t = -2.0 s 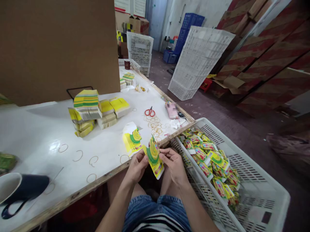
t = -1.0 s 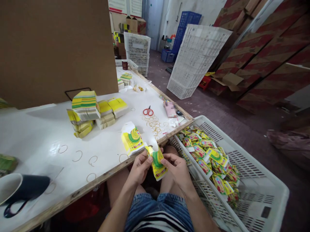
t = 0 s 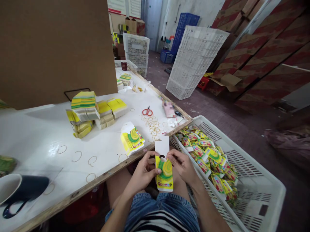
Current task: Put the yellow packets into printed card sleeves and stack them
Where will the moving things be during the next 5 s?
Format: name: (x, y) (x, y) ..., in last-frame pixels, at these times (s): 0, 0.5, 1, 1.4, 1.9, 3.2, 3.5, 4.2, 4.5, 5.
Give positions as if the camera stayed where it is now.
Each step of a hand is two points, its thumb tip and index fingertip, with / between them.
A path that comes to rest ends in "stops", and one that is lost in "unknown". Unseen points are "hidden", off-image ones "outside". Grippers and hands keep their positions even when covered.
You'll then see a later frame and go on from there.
yellow printed card sleeve: (164, 169) (161, 164) (164, 168) (192, 139) hidden hidden hidden hidden hidden hidden
yellow printed card sleeve: (133, 138) (133, 138) (133, 138) (133, 138) (137, 136) (156, 154) (161, 164) (161, 162) (162, 165) (190, 142)
left hand: (163, 171)/(159, 156) (162, 164)/(161, 149) (164, 165)/(161, 151) (154, 155)/(149, 141) (142, 150)/(138, 140) (155, 156)/(148, 140) (161, 167)/(156, 153) (161, 162)/(161, 148) (162, 163)/(159, 148) (151, 150)/(150, 139)
right hand: (168, 156)/(166, 162) (166, 158)/(164, 149) (166, 156)/(164, 152) (189, 145)/(188, 140) (144, 138)/(144, 137) (159, 157)/(163, 141) (165, 154)/(163, 158) (163, 157)/(163, 148) (165, 152)/(162, 148) (190, 144)/(188, 141)

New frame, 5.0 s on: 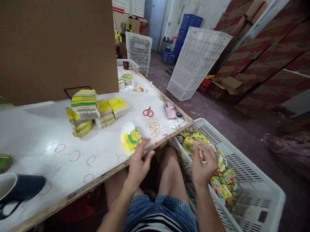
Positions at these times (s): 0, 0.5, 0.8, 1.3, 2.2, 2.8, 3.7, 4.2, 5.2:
yellow printed card sleeve: (132, 138) (138, 137) (141, 137) (147, 156) (156, 159) (161, 168) (162, 167) hidden hidden
yellow printed card sleeve: hidden hidden hidden (133, 139) (133, 139) (133, 139) (133, 139) (133, 139) (155, 156)
left hand: (152, 152)/(151, 141) (143, 152)/(142, 141) (138, 148)/(134, 139) (144, 156)/(149, 152) (156, 162)/(153, 148) (161, 165)/(160, 150) (160, 161)/(161, 151) (147, 157)/(146, 148) (154, 154)/(156, 151)
right hand: (192, 148)/(190, 144) (146, 141)/(146, 140) (149, 139)/(149, 141) (153, 153)/(153, 151) unknown

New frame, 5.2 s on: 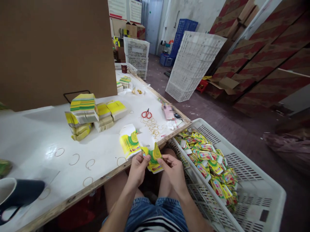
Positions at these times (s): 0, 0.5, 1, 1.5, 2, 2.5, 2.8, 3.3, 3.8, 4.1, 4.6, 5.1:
yellow printed card sleeve: (153, 157) (158, 161) (162, 169) (161, 167) (162, 169) (190, 143) hidden hidden hidden hidden hidden hidden
yellow printed card sleeve: (130, 141) (130, 141) (130, 141) (130, 141) (130, 141) (130, 141) (135, 140) (150, 157) (154, 158) (156, 157) (162, 168) (161, 166)
left hand: (152, 155)/(154, 152) (156, 162)/(153, 148) (162, 170)/(158, 150) (160, 167)/(162, 152) (162, 167)/(162, 153) (146, 153)/(146, 143) (143, 154)/(142, 144) (145, 155)/(151, 148) (151, 153)/(154, 152) (154, 158)/(146, 142) (162, 171)/(156, 150) (160, 166)/(161, 151)
right hand: (157, 159)/(157, 158) (161, 160)/(161, 147) (167, 155)/(164, 148) (163, 161)/(163, 154) (166, 156)/(164, 154) (180, 145)/(179, 141) (144, 141)/(145, 140) (154, 154)/(155, 152) (157, 159)/(157, 159) (159, 159)/(162, 149) (167, 156)/(165, 154) (164, 160)/(164, 152)

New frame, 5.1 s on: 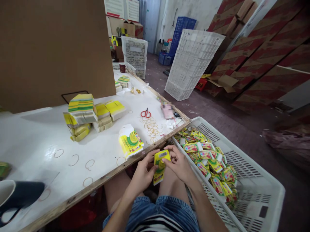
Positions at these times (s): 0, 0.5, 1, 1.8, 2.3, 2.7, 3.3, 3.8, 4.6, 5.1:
yellow printed card sleeve: (131, 140) (131, 140) (131, 140) (152, 158) (153, 158) (157, 160) (161, 169) (160, 168) hidden hidden
left hand: (159, 165)/(160, 151) (163, 166)/(161, 153) (142, 151)/(135, 140) (150, 161)/(154, 150) (152, 155)/(153, 150) (155, 161)/(150, 145) (160, 167)/(159, 152) (160, 166)/(159, 153) (143, 152)/(141, 142) (142, 154)/(143, 147)
right hand: (163, 159)/(163, 151) (164, 155)/(162, 152) (162, 142)/(162, 138) (157, 157)/(156, 152) (158, 159)/(156, 157) (160, 160)/(162, 146) (170, 154)/(164, 151) (161, 160)/(162, 155) (174, 141)/(172, 139) (140, 141)/(140, 141)

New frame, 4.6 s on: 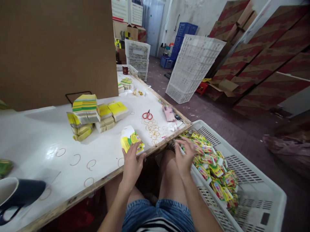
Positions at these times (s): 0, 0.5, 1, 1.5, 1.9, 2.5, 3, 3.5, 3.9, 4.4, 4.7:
yellow printed card sleeve: (132, 139) (132, 139) (134, 140) (136, 142) (149, 158) (154, 159) (162, 165) (165, 169) (162, 167) stops
left hand: (145, 153)/(143, 143) (144, 154)/(145, 148) (135, 152)/(134, 146) (134, 152)/(132, 146) (144, 158)/(149, 151) (152, 154)/(150, 149) (160, 170)/(157, 154) (162, 174)/(157, 150) (160, 167)/(161, 152) stops
right hand: (176, 143)/(175, 141) (142, 142)/(142, 142) (141, 146)/(142, 144) (143, 145)/(144, 145) (153, 156)/(154, 154) (157, 159)/(156, 161) (165, 160)/(162, 154) (169, 156)/(167, 156) (163, 162)/(162, 151) (162, 162)/(165, 152) (163, 160)/(165, 152)

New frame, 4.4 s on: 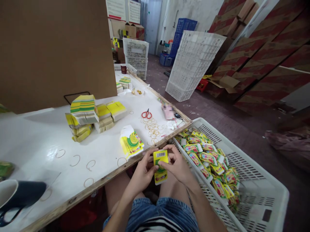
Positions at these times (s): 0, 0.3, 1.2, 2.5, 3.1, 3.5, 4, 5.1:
yellow printed card sleeve: (132, 141) (132, 141) (131, 140) (153, 157) (158, 168) (158, 168) (158, 169) hidden
left hand: (160, 167)/(159, 150) (160, 166)/(160, 150) (142, 156)/(140, 144) (151, 159)/(143, 143) (157, 168)/(152, 149) (158, 166)/(158, 152) (158, 164)/(157, 151) (143, 155)/(140, 143)
right hand: (161, 162)/(163, 152) (162, 159)/(163, 151) (145, 143)/(146, 142) (156, 159)/(159, 146) (163, 155)/(160, 150) (161, 160)/(160, 152) (158, 163)/(160, 154) (146, 144)/(145, 142)

